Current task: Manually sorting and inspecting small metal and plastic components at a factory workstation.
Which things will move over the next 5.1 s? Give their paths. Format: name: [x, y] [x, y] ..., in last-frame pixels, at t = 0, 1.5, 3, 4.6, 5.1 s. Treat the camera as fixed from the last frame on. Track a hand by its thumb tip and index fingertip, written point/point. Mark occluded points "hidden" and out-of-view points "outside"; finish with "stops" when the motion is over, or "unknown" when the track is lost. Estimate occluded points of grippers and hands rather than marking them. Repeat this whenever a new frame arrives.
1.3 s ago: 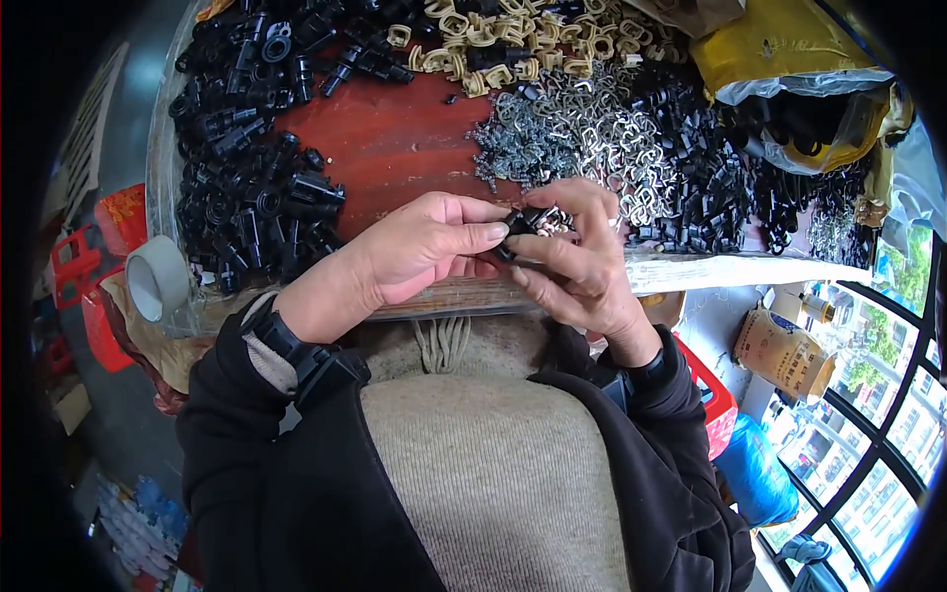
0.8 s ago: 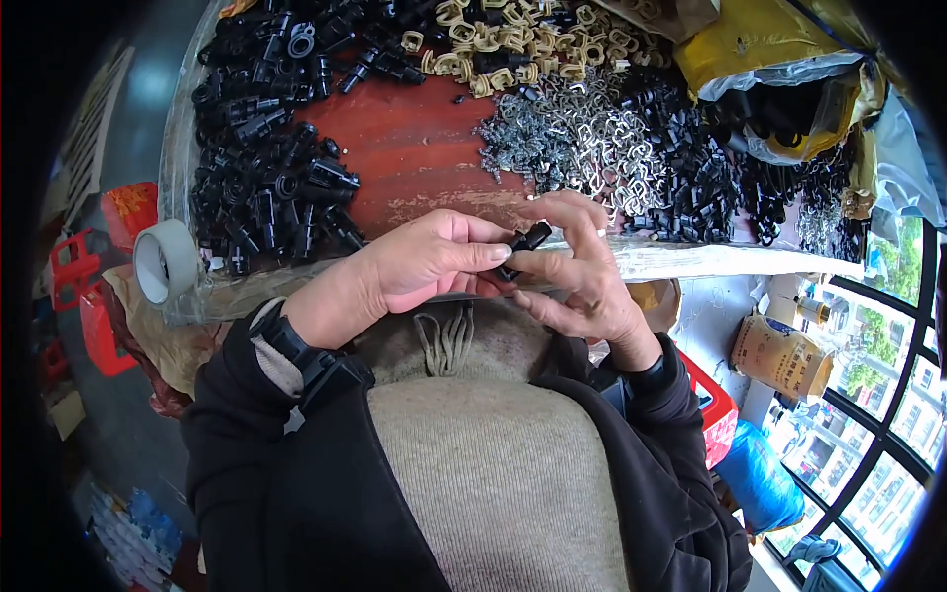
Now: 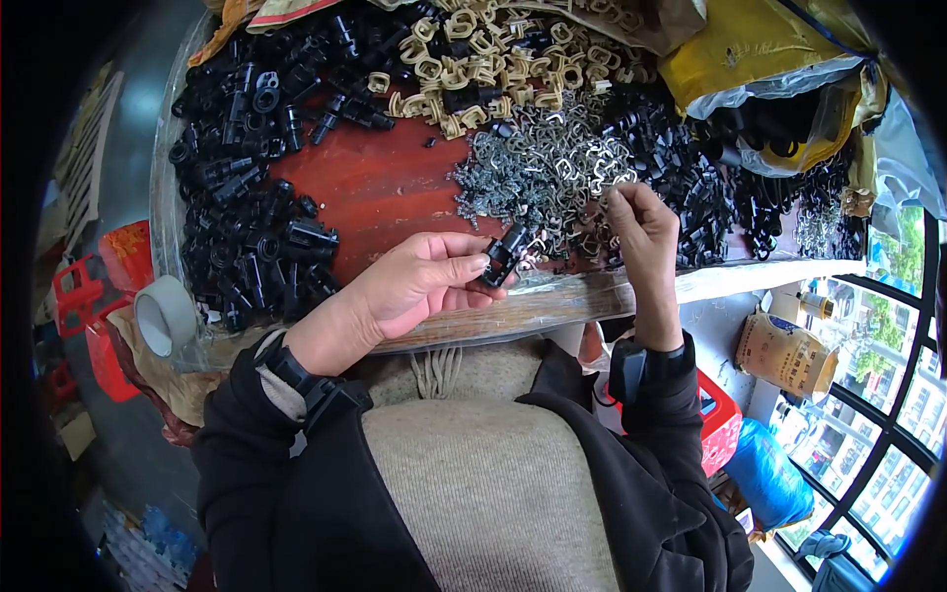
black plastic tubular core: [506, 255] [500, 240] [509, 274] [458, 221] [431, 228]
silver metal clip: [605, 197] [531, 253] [528, 281] hidden hidden
left hand: [482, 257]/[506, 258] [476, 252]/[501, 233] [476, 282]/[510, 263] [439, 246]/[456, 232] [418, 241]/[433, 225]
right hand: [609, 197]/[607, 193] [538, 252]/[535, 258] [530, 285]/[538, 285] [484, 220]/[489, 195] [475, 148]/[484, 138]

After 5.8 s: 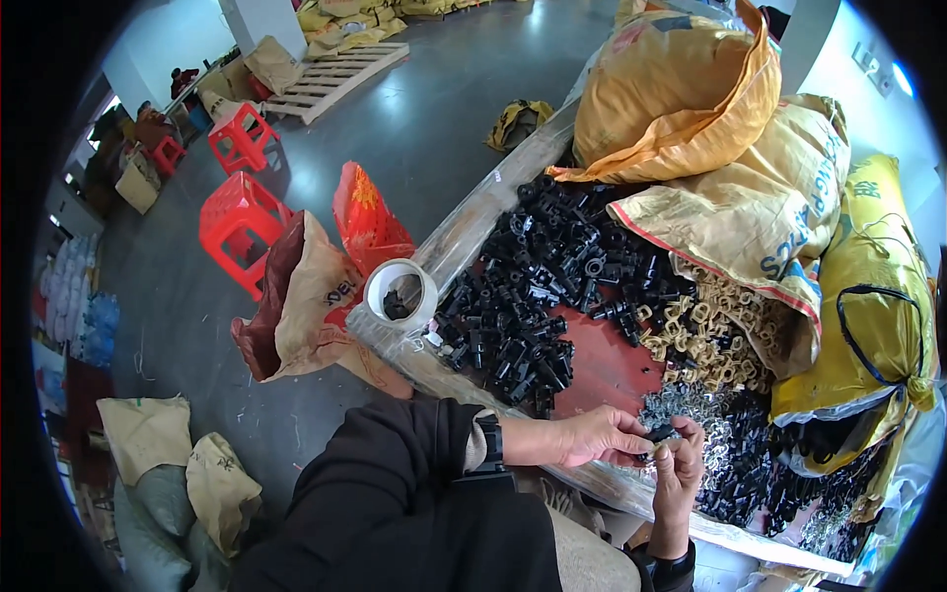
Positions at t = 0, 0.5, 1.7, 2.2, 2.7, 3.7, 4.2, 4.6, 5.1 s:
black plastic tubular core: [660, 437] [646, 432] [643, 432] [655, 440] [665, 437] [658, 434] [642, 405] [634, 419] [641, 420]
beige plastic locking ring: [661, 445] [638, 436] [637, 437] [649, 447] [660, 440] [644, 417] [635, 405] [634, 416] [643, 417]
black handle housing with loop: hidden hidden hidden hidden hidden hidden [768, 452] [655, 442] [658, 442]
left hand: [648, 442]/[654, 438] [636, 431]/[639, 435] [634, 434]/[639, 435] [645, 444]/[651, 441] [654, 438]/[660, 437] [658, 437]/[656, 440] [638, 403]/[646, 400] [637, 419]/[643, 414] [649, 427]/[651, 420]
right hand: [662, 447]/[661, 455] [674, 455]/[683, 438] [737, 474]/[740, 472] [683, 461]/[687, 442] [664, 451]/[677, 433] [779, 463]/[792, 444] [761, 462]/[779, 436] [641, 457]/[661, 421] [643, 452]/[653, 426]

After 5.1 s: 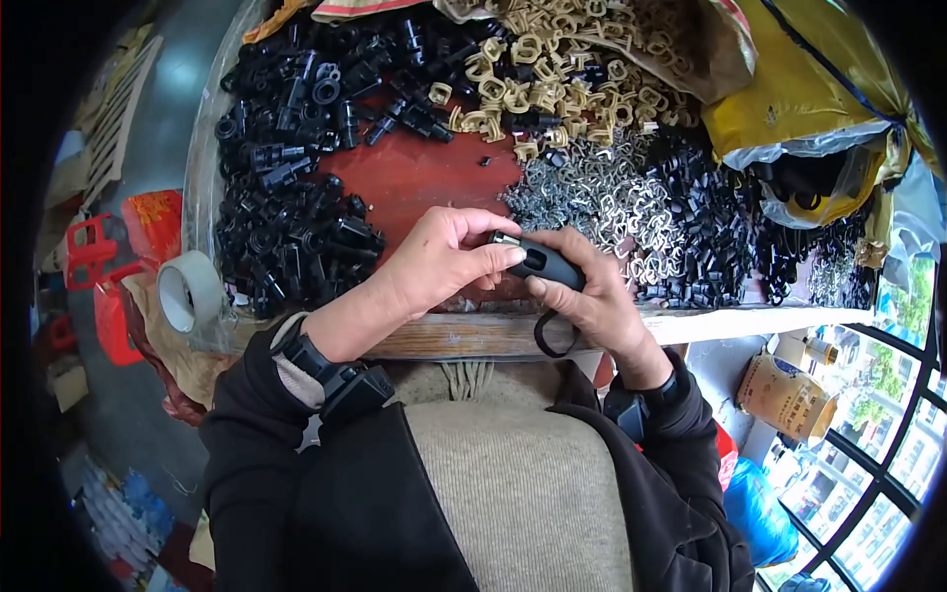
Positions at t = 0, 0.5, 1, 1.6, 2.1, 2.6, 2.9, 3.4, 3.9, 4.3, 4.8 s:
black plastic tubular core: [506, 246] [496, 269] [517, 256] [535, 276] [515, 314] hidden hidden hidden hidden hidden hidden
black handle housing with loop: [547, 265] [535, 302] [546, 293] [562, 316] [546, 346] [535, 326] [641, 381] hidden hidden hidden hidden
black plastic tubular core: [533, 123] [533, 123] [533, 123] [533, 123] [533, 123] [533, 123] [533, 123] [506, 148] [478, 176] [499, 244] [554, 229]
left hand: [518, 254]/[526, 235] [509, 303]/[505, 222] [521, 290]/[515, 210] [535, 306]/[526, 236] [516, 216]/[511, 185] [579, 228]/[578, 187] [541, 192]/[540, 158] [508, 121]/[506, 113] [471, 208]/[469, 184] [513, 266]/[508, 252] [570, 243]/[562, 237]
right hand: [529, 292]/[533, 243] [526, 342]/[538, 259] [571, 352]/[514, 226] [624, 319]/[535, 248] [614, 332]/[518, 277] [580, 306]/[511, 280] [689, 384]/[623, 345] [679, 355]/[686, 343] [532, 258]/[541, 249] [534, 258]/[545, 255] [580, 251]/[581, 258]

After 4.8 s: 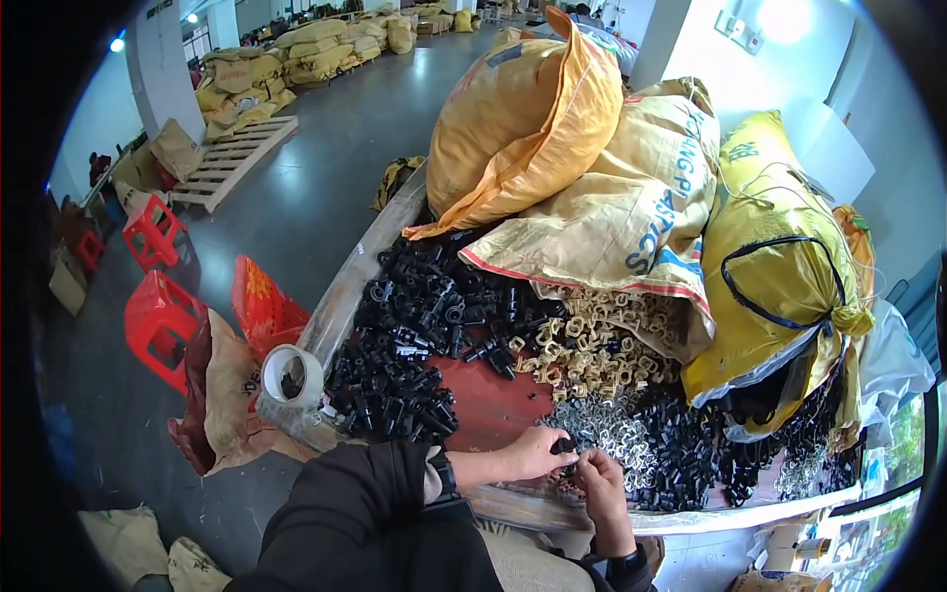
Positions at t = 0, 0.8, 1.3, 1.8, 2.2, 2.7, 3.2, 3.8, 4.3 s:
black plastic tubular core: [564, 448] [566, 460] [570, 454] [573, 469] [553, 464] [548, 475] [558, 479] [559, 459] [562, 466]
left hand: [573, 458]/[568, 454] [574, 473]/[572, 454] [578, 465]/[573, 452] [578, 481]/[580, 463] [548, 464]/[565, 464] [543, 467]/[556, 474] [550, 479]/[560, 480] [549, 459]/[557, 463] [550, 467]/[561, 466]
right hand: [579, 464]/[579, 469] [588, 466]/[583, 470] [590, 463]/[589, 465] [592, 475]/[589, 478] [567, 481]/[568, 483] [550, 487]/[553, 481] [558, 495]/[564, 491] [612, 466]/[611, 467] [593, 473]/[591, 474]

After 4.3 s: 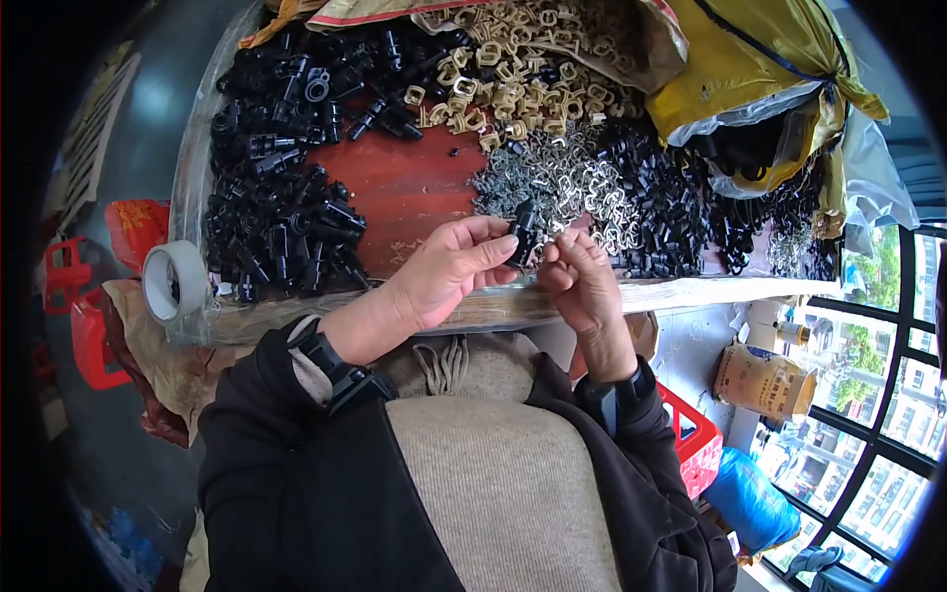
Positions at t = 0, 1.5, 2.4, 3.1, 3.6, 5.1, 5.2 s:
black plastic tubular core: [522, 234] [526, 230] [531, 251] [534, 232] hidden [517, 216] [518, 216]
left hand: [505, 240]/[520, 235] [511, 236]/[527, 223] [519, 263]/[528, 250] [529, 247]/[540, 240] [500, 233]/[511, 225] [502, 231]/[521, 215] [502, 232]/[521, 216]
right hand: [566, 237]/[564, 240] [566, 245]/[562, 255] [542, 269]/[545, 267] [544, 239]/[559, 243] [627, 229]/[636, 222] [541, 231]/[536, 203] [539, 233]/[534, 206]

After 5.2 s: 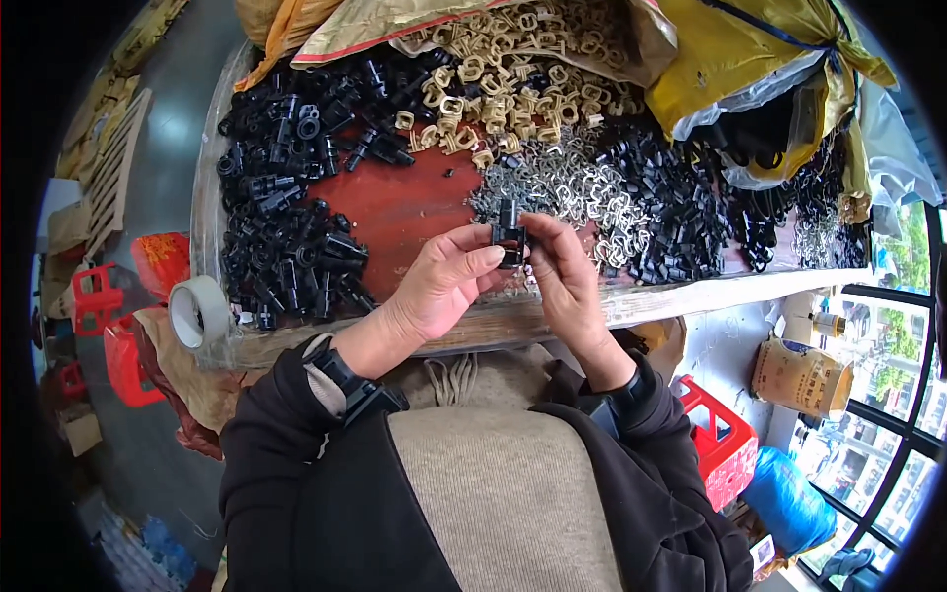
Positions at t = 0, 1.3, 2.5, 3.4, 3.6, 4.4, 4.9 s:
black plastic tubular core: [509, 234] [514, 260] [461, 228] [502, 226] [505, 226] [501, 257] [529, 224]
beige plastic locking ring: hidden hidden hidden [539, 216] [525, 230] [501, 259] [526, 234]
left hand: [492, 252]/[512, 233] [494, 272]/[508, 255] [442, 240]/[458, 235] [485, 237]/[497, 227] [485, 236]/[496, 224] [484, 264]/[497, 253] [515, 232]/[526, 231]
right hand: [533, 248]/[526, 221] [538, 280]/[536, 254] [520, 150]/[525, 135] [549, 215]/[544, 212] [533, 224]/[532, 224] [514, 250]/[515, 252] [604, 221]/[616, 212]

